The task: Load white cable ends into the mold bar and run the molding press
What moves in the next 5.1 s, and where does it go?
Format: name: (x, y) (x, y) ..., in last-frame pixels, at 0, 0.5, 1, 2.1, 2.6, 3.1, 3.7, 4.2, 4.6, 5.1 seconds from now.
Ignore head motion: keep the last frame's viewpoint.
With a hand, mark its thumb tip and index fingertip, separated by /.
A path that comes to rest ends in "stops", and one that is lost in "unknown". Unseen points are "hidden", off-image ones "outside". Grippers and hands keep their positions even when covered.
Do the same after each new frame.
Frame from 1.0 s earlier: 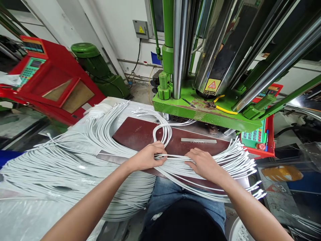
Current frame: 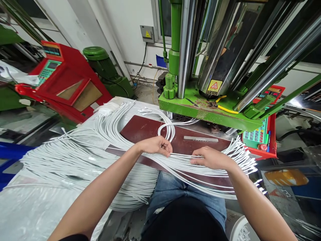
bunch of four white cables: (181, 156) (184, 155) (216, 187) (203, 168) (204, 168) (208, 173) (221, 190) (216, 187) (199, 169) (204, 165)
left hand: (171, 157)/(171, 155) (183, 163)/(179, 161) (205, 210)/(195, 199) (209, 173)/(211, 189) (211, 177)/(213, 194) (215, 182)/(215, 198) (223, 174)/(227, 183) (220, 170)/(221, 178) (204, 156)/(203, 157) (207, 153)/(206, 158)
right hand: (190, 162)/(194, 164) (189, 158)/(188, 154) (221, 151)/(222, 156) (208, 168)/(209, 154) (227, 156)/(225, 150) (230, 146)/(230, 144) (216, 151)/(202, 156) (206, 157)/(197, 158) (197, 140)/(198, 136) (202, 138)/(202, 135)

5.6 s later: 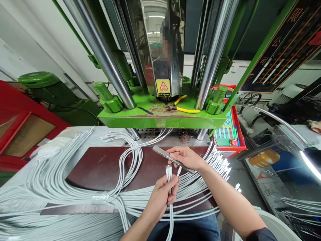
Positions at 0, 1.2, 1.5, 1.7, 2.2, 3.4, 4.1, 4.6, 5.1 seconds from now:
bunch of four white cables: (171, 193) (170, 194) (170, 195) (171, 195) (174, 195) (175, 194) (175, 194) (178, 191) (176, 190)
left hand: (178, 175)/(178, 183) (178, 175)/(177, 182) (178, 175)/(177, 182) (178, 174)/(178, 180) (172, 175)/(174, 178) (173, 172)/(173, 178) (174, 173)/(169, 183) (165, 169)/(165, 174) (167, 168)/(168, 174)

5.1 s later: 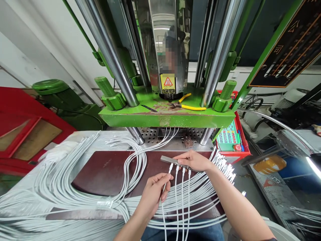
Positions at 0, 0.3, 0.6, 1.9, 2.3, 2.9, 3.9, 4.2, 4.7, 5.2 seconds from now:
slotted metal mold bar: (180, 163) (180, 164) (179, 163) (174, 166) stops
slotted metal mold bar: hidden hidden hidden hidden hidden (173, 138) (174, 168) (175, 169) (178, 171) (186, 173)
bunch of four white cables: (179, 197) (179, 199) (178, 198) (189, 199) stops
bunch of four white cables: (161, 144) (161, 144) (161, 144) (174, 149) (168, 145) (168, 167) outside outside outside outside
white plastic sprue runner: hidden hidden hidden hidden hidden (168, 139) (179, 189) (178, 191) (185, 197) hidden
left hand: (172, 174)/(173, 179) (172, 173)/(172, 179) (172, 171)/(173, 176) (180, 136)/(184, 139) (175, 137)/(178, 137) (180, 163)/(186, 165) (165, 169)/(171, 173) (166, 169)/(172, 175) (178, 174)/(183, 180) (179, 171)/(184, 177)

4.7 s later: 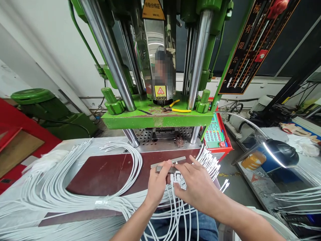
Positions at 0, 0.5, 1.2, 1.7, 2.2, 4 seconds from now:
slotted metal mold bar: (172, 170) (180, 171) (185, 161) (181, 138) (170, 153) (170, 160)
bunch of four white cables: (177, 204) (182, 196) (178, 182) (174, 189) (98, 148) hidden
left hand: (171, 162)/(175, 167) (172, 160)/(176, 166) (177, 160)/(186, 161) (178, 197)/(190, 210) (98, 142)/(96, 155) unknown
right hand: (178, 179)/(174, 166) (248, 190)/(249, 191) (183, 162)/(183, 162) (174, 138)/(178, 145) (163, 154)/(166, 150) unknown

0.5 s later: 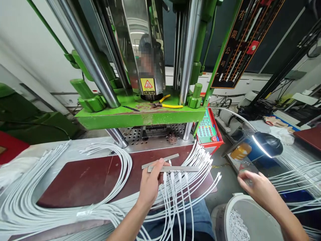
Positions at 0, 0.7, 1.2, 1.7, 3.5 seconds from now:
slotted metal mold bar: (173, 169) (178, 158) (173, 135) (162, 152) (163, 158)
bunch of four white cables: (176, 197) (171, 183) (167, 191) (74, 153) hidden
left hand: (164, 160)/(169, 165) (170, 160)/(179, 160) (172, 200)/(185, 211) (74, 147)/(72, 162) unknown
right hand: (238, 182)/(239, 183) (176, 161)/(176, 161) (165, 137)/(170, 143) (155, 153)/(158, 149) unknown

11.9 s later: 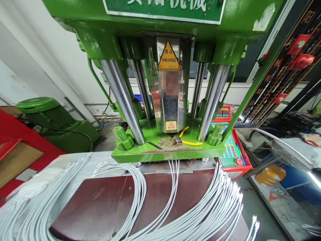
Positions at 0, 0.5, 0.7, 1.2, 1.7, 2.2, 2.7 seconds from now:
slotted metal mold bar: (176, 172) (176, 172) (176, 172) (176, 172) (176, 172) (176, 172) (171, 191)
bunch of four white cables: (174, 187) (174, 187) (174, 187) (174, 187) (171, 185) (152, 168) (153, 173)

